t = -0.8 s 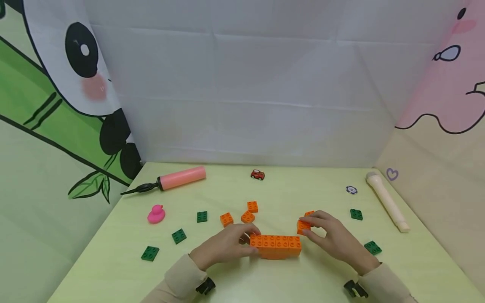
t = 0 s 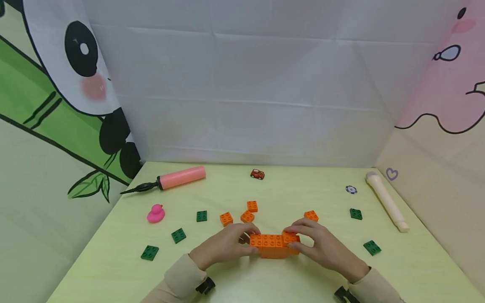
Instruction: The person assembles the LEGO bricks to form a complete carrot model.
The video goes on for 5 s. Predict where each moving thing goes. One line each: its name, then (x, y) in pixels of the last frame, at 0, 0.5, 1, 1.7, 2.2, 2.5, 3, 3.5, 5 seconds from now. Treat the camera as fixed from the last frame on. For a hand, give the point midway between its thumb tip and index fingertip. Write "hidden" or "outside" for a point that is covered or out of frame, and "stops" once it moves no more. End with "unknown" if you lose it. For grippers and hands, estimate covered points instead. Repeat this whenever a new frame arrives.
orange square brick: (311, 215) (311, 215) (311, 215) (311, 215) (311, 216) (300, 215) (278, 227) (276, 236) (276, 237)
right hand: (279, 237) (278, 238) (281, 231) (301, 216) (301, 217) (292, 214) (272, 229) (269, 239) (272, 237)

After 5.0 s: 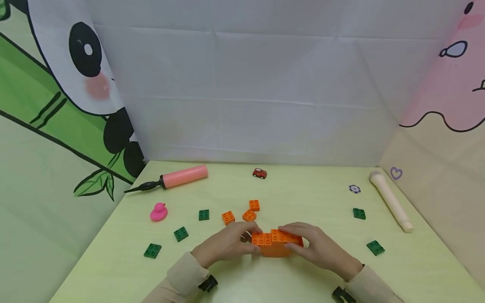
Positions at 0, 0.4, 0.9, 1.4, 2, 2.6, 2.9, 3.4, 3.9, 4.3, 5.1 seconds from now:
orange square brick: (228, 217) (228, 217) (228, 217) (230, 218) (249, 221) (259, 234) (259, 234) (264, 234) stops
left hand: (255, 242) (255, 241) (235, 215) (226, 217) (243, 218) (254, 232) (254, 232) (259, 234) (260, 234) (261, 234) (242, 221)

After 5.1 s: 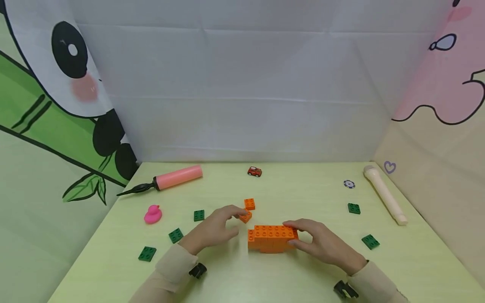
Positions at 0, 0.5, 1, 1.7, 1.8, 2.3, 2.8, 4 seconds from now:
orange square brick: (246, 216) (245, 216) (246, 218) (248, 216) (251, 211) (280, 226) stops
left hand: (238, 220) (238, 215) (240, 219) (243, 216) (246, 213) (273, 226) (273, 227) (258, 206)

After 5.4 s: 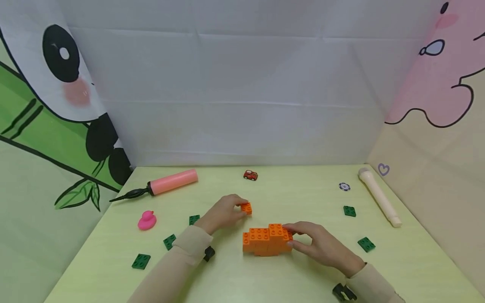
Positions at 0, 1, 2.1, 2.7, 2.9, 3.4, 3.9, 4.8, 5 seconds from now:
orange square brick: (246, 209) (262, 231) stops
green square plate: (170, 242) (170, 242) (170, 242) (170, 242) (170, 242) (172, 242) (179, 238) (251, 226) (255, 227)
left hand: (241, 207) (258, 230) (258, 231) (202, 226) (177, 230) (169, 242) (177, 237) (247, 226) (250, 227)

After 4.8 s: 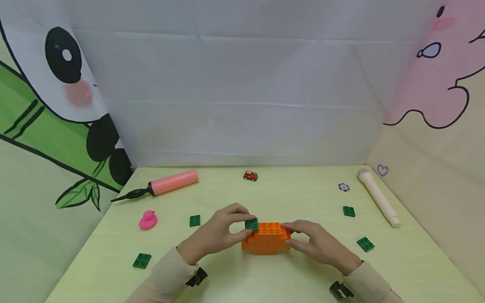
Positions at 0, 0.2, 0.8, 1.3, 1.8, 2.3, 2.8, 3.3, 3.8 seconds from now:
green square plate: (195, 221) (195, 221) (195, 221) (195, 221) (195, 221) (195, 221) (199, 217) (235, 210) (266, 217)
left hand: (247, 226) (250, 226) (250, 228) (248, 227) (202, 218) (190, 222) (196, 218) (233, 212) (262, 219)

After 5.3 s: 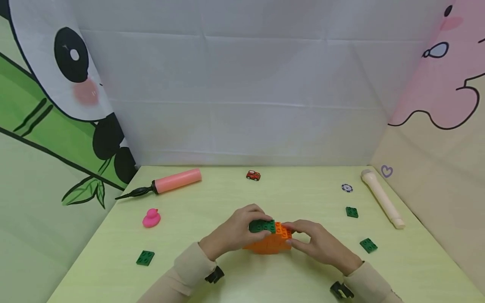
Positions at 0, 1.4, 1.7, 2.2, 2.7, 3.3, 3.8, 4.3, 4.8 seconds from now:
green square plate: (368, 245) (368, 245) (368, 245) (367, 244) (360, 239) (300, 223) (281, 226) stops
left hand: (265, 227) (247, 227) stops
right hand: (276, 231) (303, 233) (341, 235) (353, 239) (349, 237) (291, 223) (272, 227) (271, 228) (281, 216)

